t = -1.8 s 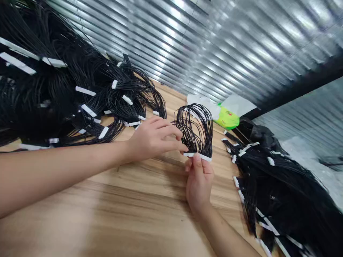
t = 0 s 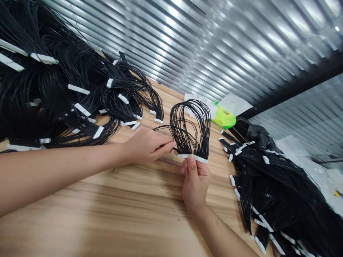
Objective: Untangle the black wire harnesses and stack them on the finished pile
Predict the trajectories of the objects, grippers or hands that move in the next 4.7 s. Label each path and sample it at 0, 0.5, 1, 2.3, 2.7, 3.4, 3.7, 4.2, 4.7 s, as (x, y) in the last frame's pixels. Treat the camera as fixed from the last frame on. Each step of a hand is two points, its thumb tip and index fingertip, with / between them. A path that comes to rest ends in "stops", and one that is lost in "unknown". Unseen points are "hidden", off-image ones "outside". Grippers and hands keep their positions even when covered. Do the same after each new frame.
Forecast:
left hand: (174, 144)/(166, 150) (177, 146)/(165, 154) (177, 148)/(168, 151) (180, 158)/(174, 148) (178, 154)/(176, 146) (177, 151)/(177, 146) (177, 151)/(170, 144) (177, 149)/(173, 145) (173, 145)/(173, 147)

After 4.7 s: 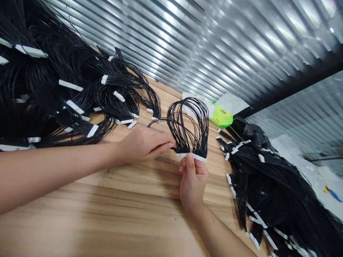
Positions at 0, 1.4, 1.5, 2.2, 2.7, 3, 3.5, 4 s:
left hand: (170, 145)/(170, 146) (171, 148)/(180, 146) (171, 149)/(181, 146) (173, 150)/(171, 142) (171, 147)/(172, 145) (173, 150)/(173, 146) (173, 148)/(173, 146) (175, 150)/(176, 146)

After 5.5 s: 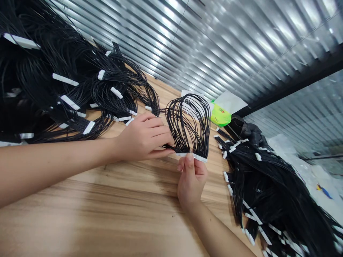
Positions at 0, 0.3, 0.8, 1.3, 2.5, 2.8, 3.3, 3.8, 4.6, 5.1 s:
left hand: (174, 150)/(168, 142) (174, 152)/(167, 146) (173, 153)/(168, 145) (169, 144)/(180, 144) (172, 153)/(163, 147) (171, 153)/(165, 149) (174, 158)/(167, 148) (171, 149)/(174, 145) (173, 148)/(173, 142) (173, 147)/(171, 142)

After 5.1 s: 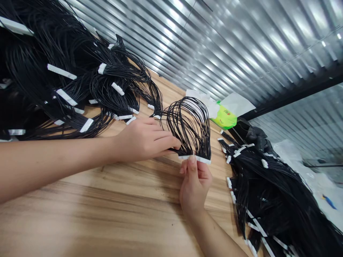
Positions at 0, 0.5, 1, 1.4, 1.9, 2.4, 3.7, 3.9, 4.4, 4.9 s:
left hand: (177, 151)/(174, 144) (175, 148)/(173, 144) (176, 148)/(174, 143) (175, 145)/(172, 141) (173, 152)/(169, 148) (172, 148)/(183, 148) (175, 154)/(174, 145) (173, 149)/(174, 146) (174, 150)/(171, 145) (174, 155)/(168, 150)

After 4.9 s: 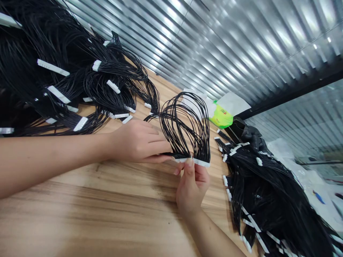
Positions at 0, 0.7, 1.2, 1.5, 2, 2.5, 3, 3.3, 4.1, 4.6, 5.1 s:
left hand: (170, 154)/(165, 149) (169, 151)/(176, 147) (167, 146)/(181, 148) (173, 154)/(178, 145) (175, 144)/(170, 139) (174, 152)/(170, 141) (170, 152)/(157, 143) (171, 146)/(163, 137) (170, 143)/(172, 140) (171, 144)/(173, 141) (170, 159)/(181, 147)
right hand: (188, 158)/(180, 169) (189, 158)/(179, 170) (189, 157)/(180, 165) (187, 156)/(179, 163) (184, 154)/(178, 166) (188, 156)/(180, 166) (187, 157)/(181, 160) (190, 155)/(183, 163) (195, 153)/(186, 163) (191, 154)/(181, 165) (190, 154)/(179, 165)

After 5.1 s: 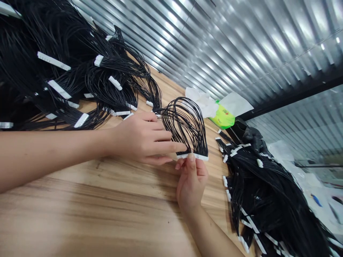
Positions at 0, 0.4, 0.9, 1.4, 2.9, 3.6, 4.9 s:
left hand: (172, 158)/(183, 147) (176, 153)/(181, 144) (178, 145)/(173, 138) (173, 152)/(166, 141) (176, 142)/(179, 141) (177, 145)/(169, 138) (167, 136)/(180, 140)
right hand: (191, 154)/(181, 164) (186, 153)/(178, 161) (184, 154)/(178, 163) (190, 157)/(183, 163) (187, 156)/(180, 166) (187, 155)/(180, 164) (181, 154)/(175, 167)

